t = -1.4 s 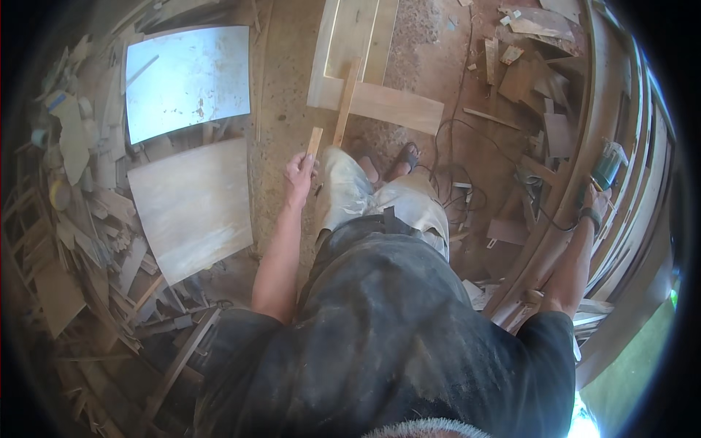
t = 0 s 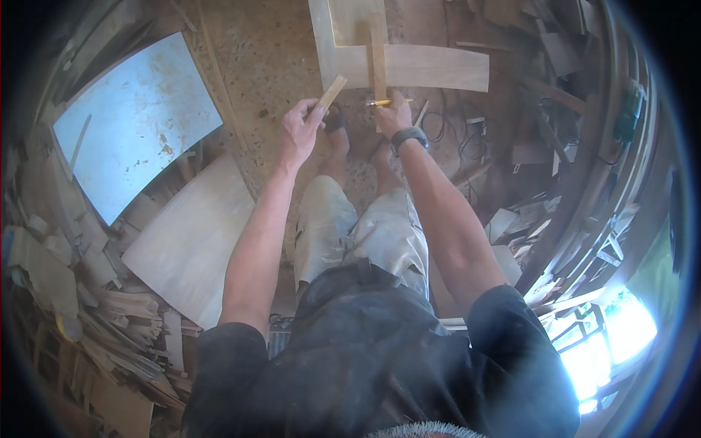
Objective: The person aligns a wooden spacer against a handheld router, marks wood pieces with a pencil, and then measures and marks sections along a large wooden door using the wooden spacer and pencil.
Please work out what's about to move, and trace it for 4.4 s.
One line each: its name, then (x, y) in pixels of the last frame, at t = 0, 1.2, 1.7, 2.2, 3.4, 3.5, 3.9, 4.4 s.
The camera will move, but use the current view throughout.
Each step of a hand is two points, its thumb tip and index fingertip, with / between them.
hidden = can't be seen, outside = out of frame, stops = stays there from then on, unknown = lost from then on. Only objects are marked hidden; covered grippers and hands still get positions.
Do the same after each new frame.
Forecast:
short wooden spacer strip: (325, 101) (319, 111) (316, 126) (327, 122) (381, 49) stops
long wooden strip: (379, 72) (407, 67) (377, 68) (354, 74) (354, 80) stops
yellow pencil: (389, 102) (410, 109) (389, 107) (370, 106) (401, 49) (401, 49) (412, 49) (405, 53)
left hand: (322, 106)/(323, 104) (312, 118)/(312, 115) (313, 132)/(314, 128) (326, 127)/(328, 123) (347, 87)/(337, 80) (347, 85)/(337, 80) (354, 94)/(342, 89) (356, 96)/(351, 91)
right hand: (367, 102)/(385, 99) (394, 104)/(405, 104) (372, 102)/(381, 97) (358, 97)/(366, 92) (396, 53)/(383, 41) (398, 50)/(386, 38) (403, 55)/(393, 40) (400, 50)/(392, 41)

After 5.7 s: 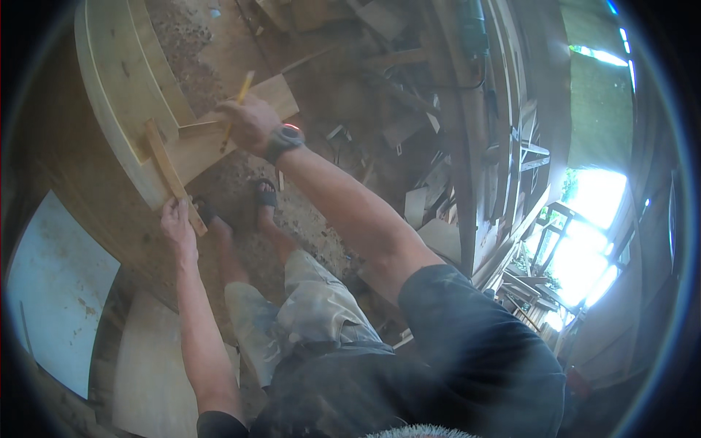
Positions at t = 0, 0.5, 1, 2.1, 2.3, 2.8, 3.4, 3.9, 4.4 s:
short wooden spacer strip: (211, 125) (200, 136) stops
long wooden strip: (172, 177) (150, 197) stops
yellow pencil: (237, 109) hidden hidden (298, 269) (287, 273) (295, 182) (285, 182) (267, 216) (270, 207)
teal handheld router: (473, 27) (473, 27) (465, 7) (214, 252) (201, 252) (215, 259) (225, 247) (221, 227) (228, 216)
left hand: (181, 200)/(180, 194) (162, 219)/(161, 214) (163, 231)/(164, 228) (261, 237)/(249, 224) (246, 245)/(242, 229) (258, 269)/(253, 243) (270, 258)/(252, 232) (268, 232)/(241, 209) (271, 226)/(246, 206)
right hand: (231, 125)/(220, 113) (445, 40)/(463, 34) (456, 33)/(465, 28) (264, 293)/(280, 245) (250, 296)/(272, 254) (262, 174)/(271, 165) (257, 164)/(271, 159) (240, 230)/(253, 194) (241, 218)/(255, 195)

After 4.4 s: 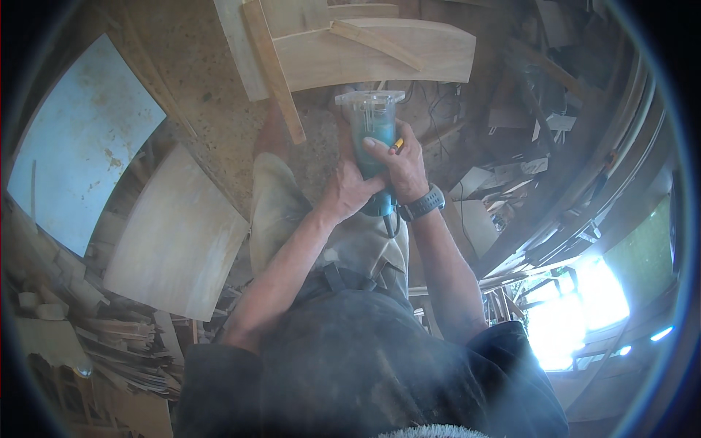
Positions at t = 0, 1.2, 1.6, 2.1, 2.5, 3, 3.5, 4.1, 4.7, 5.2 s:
long wooden strip: (274, 71) (274, 71) (274, 71) (274, 70) (272, 60) (282, 77) (286, 80) (283, 87) (284, 83) (288, 89)
left hand: (395, 170)/(375, 131) (369, 159)/(358, 137) (308, 122)/(288, 108) (295, 79)/(258, 63) (283, 74)/(263, 61) (279, 88)/(283, 77) (292, 82)/(295, 74) (290, 88)/(292, 77) (294, 84)/(293, 75) (295, 97)/(299, 86)
right hand: (367, 143)/(382, 121) (377, 149)/(382, 125) (381, 143)/(382, 128) (384, 141)/(382, 128) (381, 140)/(381, 126) (386, 145)/(384, 131) (387, 149)/(386, 130) (383, 147)/(381, 132) stops

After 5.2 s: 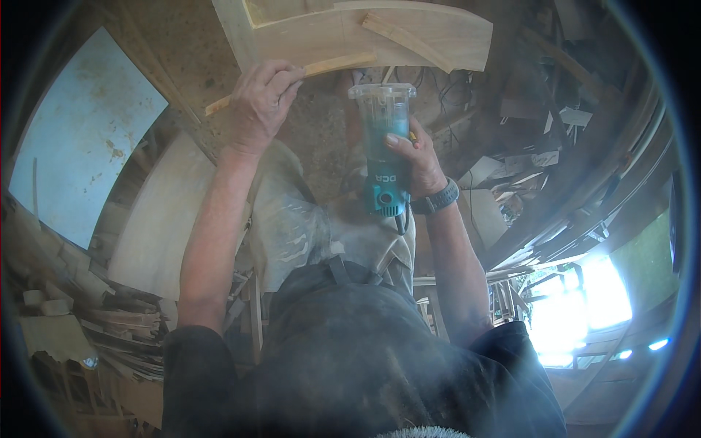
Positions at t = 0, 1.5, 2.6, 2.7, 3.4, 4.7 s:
long wooden strip: (288, 76) (286, 64) (254, 62) (254, 64) (314, 64) (238, 86)
yellow pencil: (413, 137) (406, 126) (436, 147) (443, 148) (468, 195) (396, 121)
teal handheld router: (387, 148) (378, 138) (406, 150) (413, 151) (440, 192) (366, 123)
left hand: (297, 83)/(301, 72) (302, 73)/(294, 49) (210, 51)/(235, 40) (205, 54)/(233, 42) (251, 60)/(260, 44) (187, 109)/(192, 98)
right hand: (389, 138)/(386, 122) (380, 128)/(379, 109) (414, 143)/(409, 120) (420, 146)/(416, 122) (451, 205)/(440, 147) (351, 130)/(384, 79)

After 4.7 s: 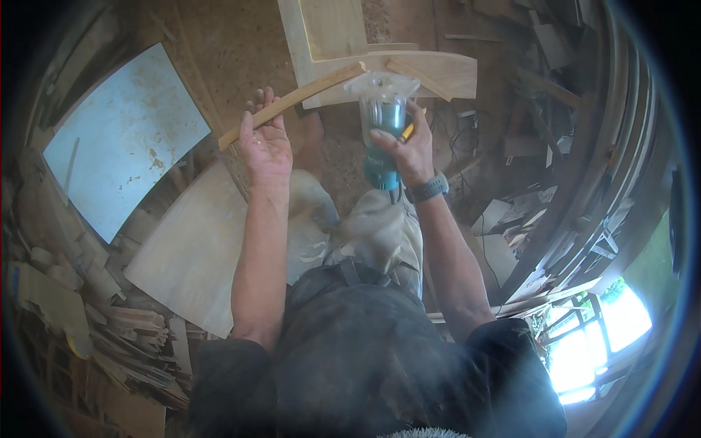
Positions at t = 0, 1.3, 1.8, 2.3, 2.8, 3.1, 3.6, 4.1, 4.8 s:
long wooden strip: (289, 100) (260, 103) (261, 102) (281, 98) (292, 106) (284, 105) (306, 114) (309, 120) (456, 123)
yellow pencil: (406, 132) (378, 84) (389, 91) (391, 101) (382, 163) (376, 166) (421, 112) (414, 116) (511, 218)
teal handheld router: (383, 130) (348, 86) (342, 87) stops
left hand: (248, 110)/(252, 104) (216, 134)/(231, 118) (214, 123)/(230, 112) (245, 94)/(265, 95) (279, 93)/(284, 93) (280, 93)/(286, 92) (324, 117)/(318, 90) (332, 126)/(335, 99) (247, 112)/(252, 110)
right hand: (373, 135)/(397, 104) (332, 87)/(380, 57) (346, 85)/(392, 62) (361, 95)/(365, 94) (360, 159)/(359, 163) (353, 160)/(355, 162) (392, 86)/(378, 81) (386, 104)/(382, 103) (510, 199)/(505, 187)

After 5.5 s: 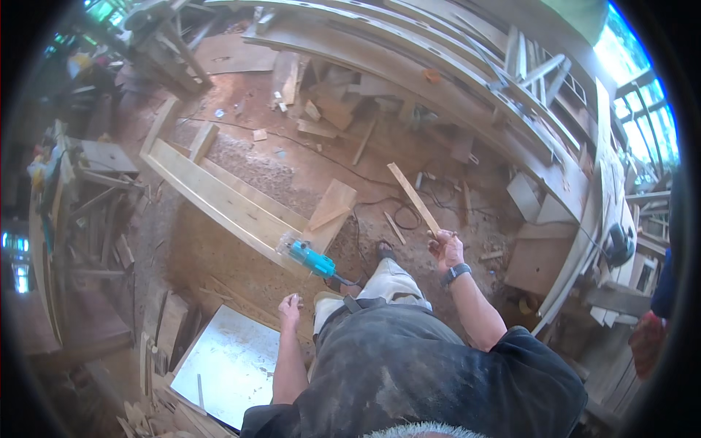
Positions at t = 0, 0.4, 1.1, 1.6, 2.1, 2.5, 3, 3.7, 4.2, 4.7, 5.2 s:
short wooden spacer strip: (330, 218) (330, 218) (330, 218) (330, 218) (328, 216) (286, 246) (268, 269) (284, 265) (279, 257) (283, 253) (292, 264)
long wooden strip: (416, 200) (420, 202) (442, 160) hidden hidden hidden hidden hidden hidden hidden hidden
yellow pencil: (452, 234) (456, 229) (462, 221) (352, 205) (348, 201) (311, 237) (315, 223) (305, 224) (307, 228) (304, 222) (318, 234)
left hand: (294, 295)/(296, 295) (306, 295)/(308, 295) (317, 287)/(319, 284) (319, 299)/(323, 296) (307, 289)/(311, 286) (292, 256)/(298, 252) (271, 269)/(277, 267) (286, 264)/(293, 262) (281, 259)/(288, 258) (284, 256)/(293, 256) (295, 265)/(304, 263)
right hand: (437, 231)/(438, 229) (441, 218)/(440, 216) (458, 205)/(452, 204) (347, 218)/(339, 204) (344, 216)/(342, 208) (302, 249)/(306, 244) (304, 234)/(306, 219) (298, 246)/(297, 224) (299, 240)/(299, 224) (292, 230)/(297, 219) (304, 239)/(313, 228)

